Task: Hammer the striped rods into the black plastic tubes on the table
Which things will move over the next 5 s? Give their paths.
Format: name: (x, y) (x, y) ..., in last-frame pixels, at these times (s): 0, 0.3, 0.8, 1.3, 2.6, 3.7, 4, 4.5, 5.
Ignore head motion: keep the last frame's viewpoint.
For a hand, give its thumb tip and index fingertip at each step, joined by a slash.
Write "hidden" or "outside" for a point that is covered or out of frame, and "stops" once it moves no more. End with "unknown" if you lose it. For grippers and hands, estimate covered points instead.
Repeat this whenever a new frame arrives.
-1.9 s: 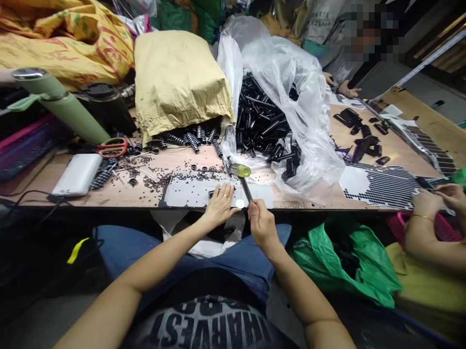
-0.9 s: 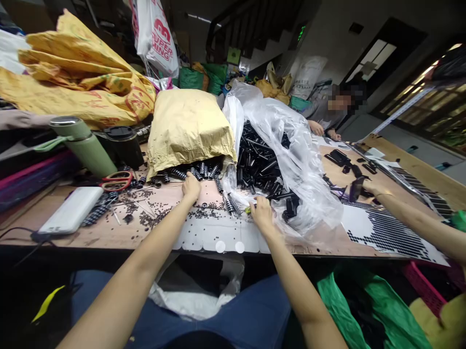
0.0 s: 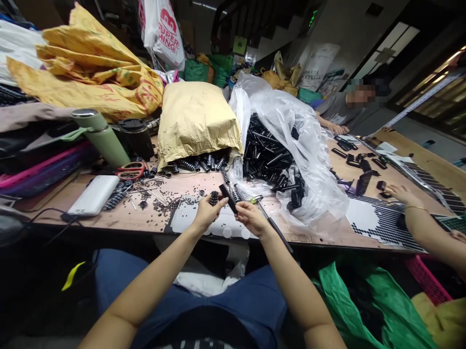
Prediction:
hammer with yellow-green head: (272, 222) (272, 222) (272, 222) (272, 222) (268, 222) (270, 216) (266, 212) (270, 217) (274, 224)
striped rod: (213, 199) (221, 213) (209, 218) (218, 229) (223, 220) hidden hidden hidden hidden
black plastic tube: (229, 199) (226, 212) (237, 220) (224, 226) (230, 220) hidden hidden hidden hidden
striped rod: hidden hidden hidden hidden hidden hidden hidden (212, 189) (236, 209)
black plastic tube: hidden hidden hidden hidden hidden hidden hidden (251, 170) (246, 207)
left hand: (225, 198)/(222, 200) (224, 212)/(225, 208) (213, 200)/(218, 201) (223, 207)/(228, 209) (221, 223)/(231, 216) (203, 186)/(206, 179) (192, 167)/(195, 168) (218, 187)/(217, 191) (245, 214)/(239, 212)
right hand: (237, 206)/(237, 206) (228, 200)/(222, 206) (231, 230)/(241, 204) (215, 251)/(227, 205) (268, 232)/(265, 236) (273, 222)/(275, 225) (262, 203)/(263, 201) (250, 173)/(252, 170) (249, 212)/(246, 203)

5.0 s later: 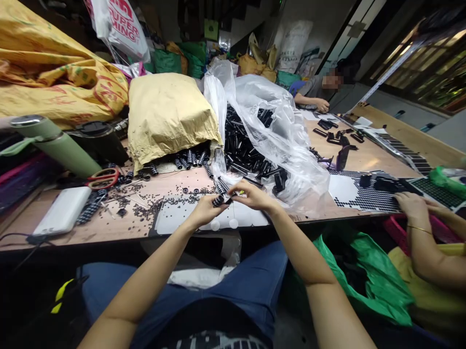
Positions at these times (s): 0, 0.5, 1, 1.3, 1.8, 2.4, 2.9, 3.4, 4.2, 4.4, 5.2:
hammer with yellow-green head: (245, 199) (245, 199) (245, 199) (245, 199) (245, 199) (245, 199) (245, 199) (257, 208) (214, 225) (244, 207) (253, 202)
striped rod: (218, 201) (202, 210) (193, 214) (205, 199) (205, 209) (206, 221) (211, 218) (210, 213) hidden hidden hidden
black plastic tube: (227, 197) (223, 211) (236, 216) (235, 214) (222, 216) (211, 217) (216, 214) (216, 211) (218, 213) (218, 213) hidden
left hand: (227, 204)/(222, 203) (205, 192)/(211, 192) (197, 216)/(196, 212) (213, 198)/(208, 189) (206, 193)/(213, 190) (211, 195)/(214, 202) (219, 202)/(221, 202) (210, 215)/(217, 208) (224, 220)/(220, 204) (217, 219)/(220, 215) (158, 165)/(154, 162)
right hand: (231, 201)/(228, 193) (214, 225)/(225, 188) (228, 224)/(241, 202) (227, 223)/(240, 202) (214, 236)/(224, 193) (204, 242)/(209, 196) (209, 232)/(216, 197) (259, 212)/(261, 214) (224, 234)/(225, 237) (250, 215)/(251, 220) (248, 207)/(249, 205)

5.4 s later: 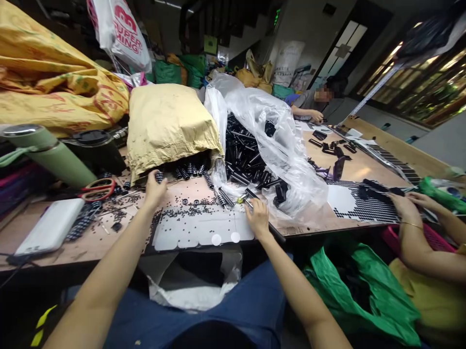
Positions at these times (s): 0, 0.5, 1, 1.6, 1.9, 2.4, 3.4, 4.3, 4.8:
hammer with yellow-green head: (253, 212) (257, 216) (260, 220) (260, 220) (260, 220) (260, 220) (256, 223) (221, 239) (224, 228)
striped rod: (159, 177) (185, 211) (197, 226) (198, 234) (202, 235) (208, 242) (213, 228) hidden hidden
black plastic tube: hidden (218, 187) (203, 217) (237, 229) (217, 237) (213, 238) (221, 226) (207, 225) (225, 226)
left hand: (168, 181)/(161, 174) (200, 211)/(195, 205) (207, 223)/(204, 226) (200, 217)/(206, 213) (203, 216)/(210, 211) (214, 215)/(215, 217) (213, 231)/(221, 222) (234, 246)/(227, 222) (223, 229)/(226, 224)
right hand: (246, 204)/(247, 200) (223, 192)/(222, 195) (210, 216)/(208, 211) (228, 243)/(241, 213) (211, 264)/(219, 211) (206, 270)/(210, 212) (260, 225)/(263, 228) (238, 249)/(235, 253) (243, 230)/(245, 235)

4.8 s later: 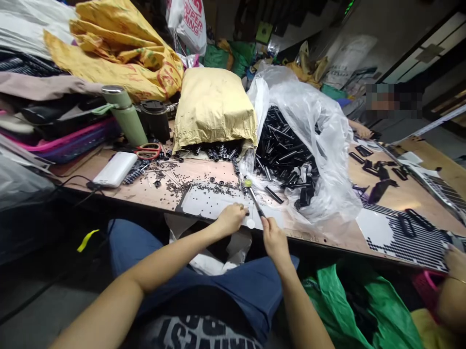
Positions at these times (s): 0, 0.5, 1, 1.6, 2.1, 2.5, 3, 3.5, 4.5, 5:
hammer with yellow-green head: (258, 207) (277, 207) stops
striped rod: hidden hidden (218, 192) (218, 198) (227, 195) (232, 198) (224, 205) (234, 202) (235, 218) (234, 208)
black plastic tube: hidden hidden (270, 175) (238, 228) (252, 219) (252, 215) (259, 221) (258, 218) (240, 213) (240, 209)
right hand: (263, 219)/(262, 225) (279, 212)/(282, 214) (269, 175)/(268, 174) (233, 243)/(242, 207) (240, 227)/(258, 204) (240, 228)/(260, 200) (247, 229)/(268, 209) (244, 232)/(267, 202) (231, 230)/(247, 195) (273, 215)/(281, 211)

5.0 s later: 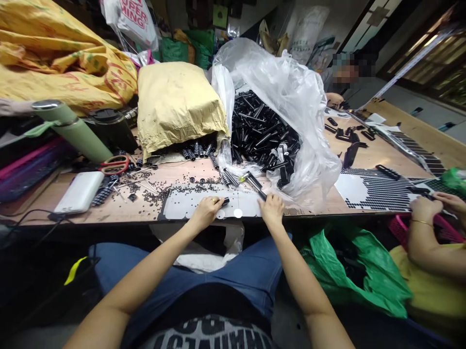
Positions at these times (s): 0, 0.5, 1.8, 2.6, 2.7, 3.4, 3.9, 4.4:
hammer with yellow-green head: (260, 194) (241, 215) (243, 198) (257, 192) (256, 190) (254, 190) (259, 196) (259, 196)
bunch of striped rods: hidden hidden hidden (208, 146) (207, 145) (189, 161) (183, 168) (181, 169)
left hand: (218, 206)/(226, 199) (216, 205)/(222, 198) (223, 210)/(228, 205) (209, 141)/(202, 138) (208, 142)/(201, 139) (196, 171)/(196, 159) (196, 174)/(198, 164) (192, 175)/(189, 164)
right hand: (257, 199)/(264, 194) (249, 225)/(248, 231) (249, 209)/(251, 214) (256, 197)/(261, 193) (256, 197)/(261, 193) (256, 196)/(261, 193) (286, 156)/(298, 143) (238, 161)/(237, 158)

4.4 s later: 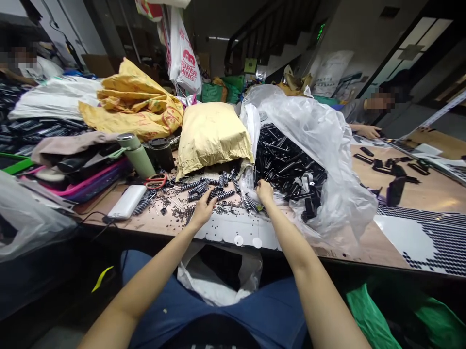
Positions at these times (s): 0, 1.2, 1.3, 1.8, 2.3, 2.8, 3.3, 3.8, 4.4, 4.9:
striped rod: (214, 194) (224, 214) (224, 214) (222, 225) (217, 222) (227, 220) (221, 222) (222, 227) (229, 233) (238, 230)
black plastic tube: hidden (230, 227) (242, 225) (249, 234) (251, 234) (254, 233) (253, 234) (231, 233) (233, 228) (244, 228)
left hand: (216, 197)/(215, 187) (233, 216)/(230, 216) (231, 216)/(230, 212) (219, 229)/(219, 220) (218, 207)/(221, 205) (223, 227)/(224, 218) (223, 208)/(226, 206) (227, 210)/(232, 209) (235, 212)/(238, 220) (238, 234)/(246, 227)
right hand: (260, 188)/(258, 184) (225, 236)/(232, 203) (233, 235)/(244, 206) (241, 241)/(255, 218) (242, 242)/(259, 217) (242, 244)/(259, 219) (242, 246)/(261, 218) (222, 255)/(234, 210) (226, 249)/(234, 211) (265, 231)/(273, 221)

